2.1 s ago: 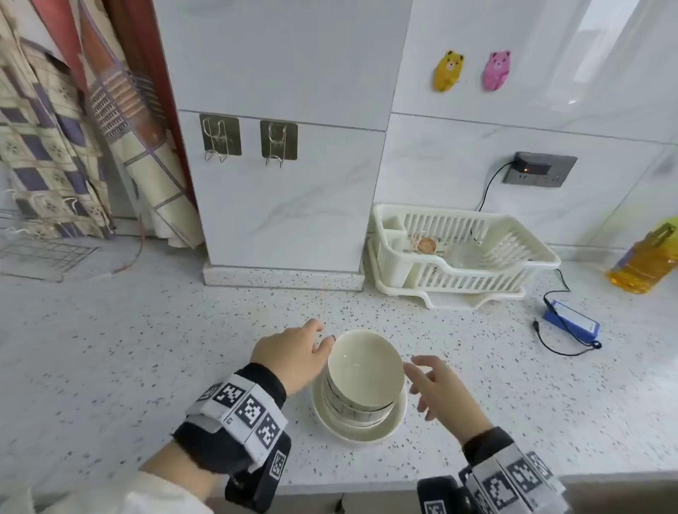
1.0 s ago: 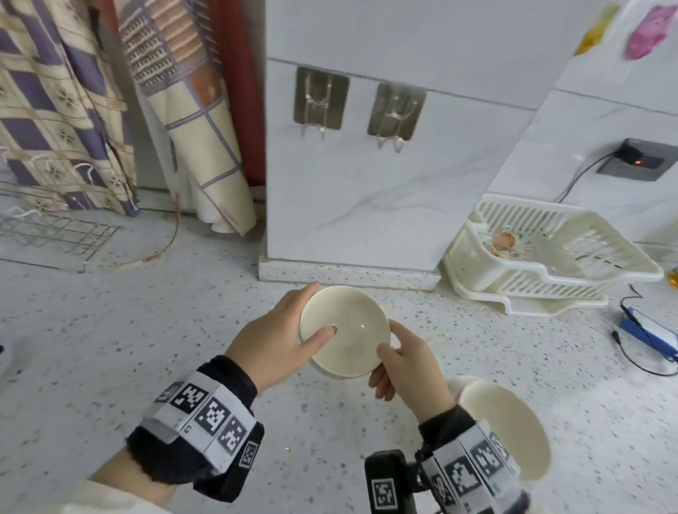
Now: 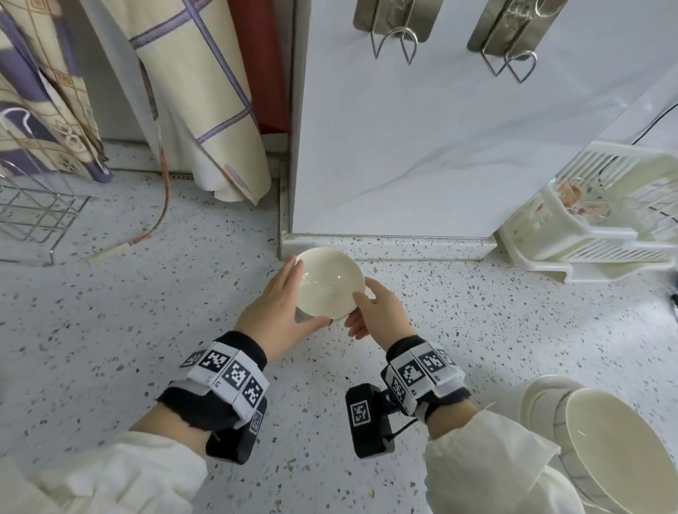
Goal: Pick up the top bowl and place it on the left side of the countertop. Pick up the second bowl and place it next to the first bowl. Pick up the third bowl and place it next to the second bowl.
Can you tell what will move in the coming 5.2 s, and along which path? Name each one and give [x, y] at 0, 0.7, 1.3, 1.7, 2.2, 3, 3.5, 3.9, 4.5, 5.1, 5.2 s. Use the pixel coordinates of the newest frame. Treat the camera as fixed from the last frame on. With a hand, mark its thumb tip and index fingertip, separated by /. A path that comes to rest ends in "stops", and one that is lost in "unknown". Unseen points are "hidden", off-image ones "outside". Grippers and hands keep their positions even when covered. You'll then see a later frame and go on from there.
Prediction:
cream bowl with grid pattern: [327, 283] [333, 297] stops
cream bowl with grid pattern: [619, 450] [619, 450] [602, 447] [608, 449] [617, 392] [336, 263] [327, 265] stops
left hand: [335, 318]/[301, 254] [382, 329]/[378, 296] [581, 430]/[556, 385] outside/[604, 407] [638, 472]/[570, 361] [291, 269]/[285, 258] [300, 273]/[297, 257] [305, 291]/[297, 272] [463, 395]/[473, 394] [569, 440]/[538, 418] [561, 433]/[533, 413]
right hand: [359, 294]/[353, 274] [465, 335]/[441, 321] [621, 409]/[605, 384] [624, 415]/[606, 407] [661, 398]/[633, 371] [374, 278]/[368, 262] [363, 275]/[360, 263] [378, 291]/[367, 278] [595, 382]/[568, 375] [609, 427]/[590, 404] [614, 424]/[588, 401]

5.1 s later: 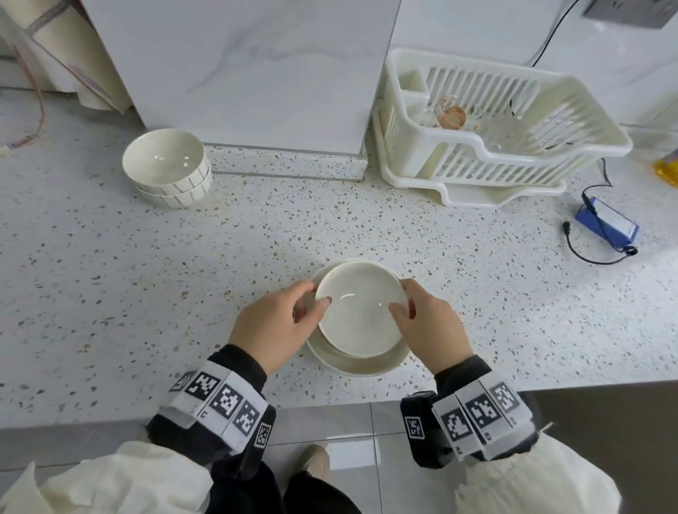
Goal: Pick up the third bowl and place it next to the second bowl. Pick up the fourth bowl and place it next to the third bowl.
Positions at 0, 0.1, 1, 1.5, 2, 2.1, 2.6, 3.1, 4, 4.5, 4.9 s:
small white bowl: [360, 308] [360, 309] [254, 197] [261, 188] [260, 178] [258, 177] [247, 182] stops
small white bowl: hidden hidden hidden [333, 285] [333, 285] [333, 285] [333, 285] [352, 314] [353, 256] [270, 161] [252, 159]
left hand: [328, 295]/[321, 286] [328, 293]/[322, 284] [178, 192]/[194, 179] [178, 184]/[138, 138] [176, 183]/[137, 137] [176, 183]/[137, 138] [189, 216]/[177, 181] [313, 289]/[319, 267] [275, 266]/[288, 249] [212, 173]/[209, 146] [220, 163]/[223, 139]
right hand: [392, 299]/[391, 286] [397, 297]/[390, 283] [286, 214]/[284, 199] [276, 210]/[292, 194] [271, 193]/[288, 186] [267, 193]/[289, 187] [315, 224]/[302, 220] [388, 294]/[383, 281] [397, 264]/[384, 240] [298, 179]/[306, 166] [287, 176]/[294, 163]

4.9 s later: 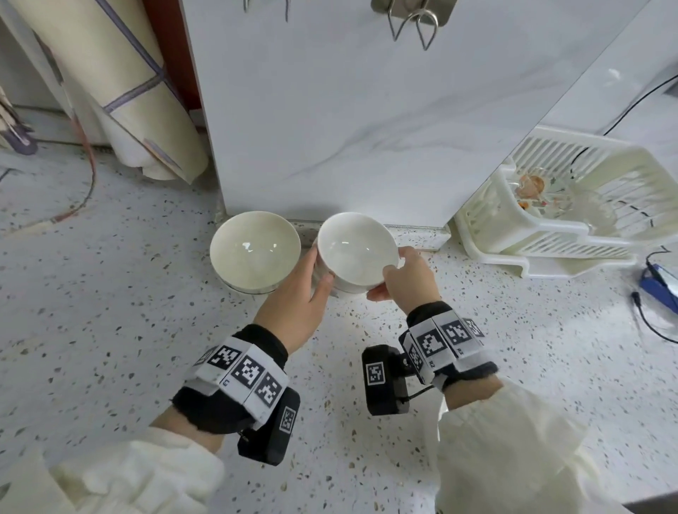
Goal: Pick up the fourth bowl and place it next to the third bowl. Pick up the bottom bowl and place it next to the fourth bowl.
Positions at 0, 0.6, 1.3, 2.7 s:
large white bowl: [464, 444] [464, 444] [464, 444] [437, 270]
left hand: [336, 268]/[329, 233] [332, 282]/[325, 251] [453, 401]/[449, 371] [436, 311]/[408, 264]
right hand: [393, 269]/[391, 248] [392, 266]/[394, 246] [544, 391]/[526, 376] [484, 301]/[472, 279]

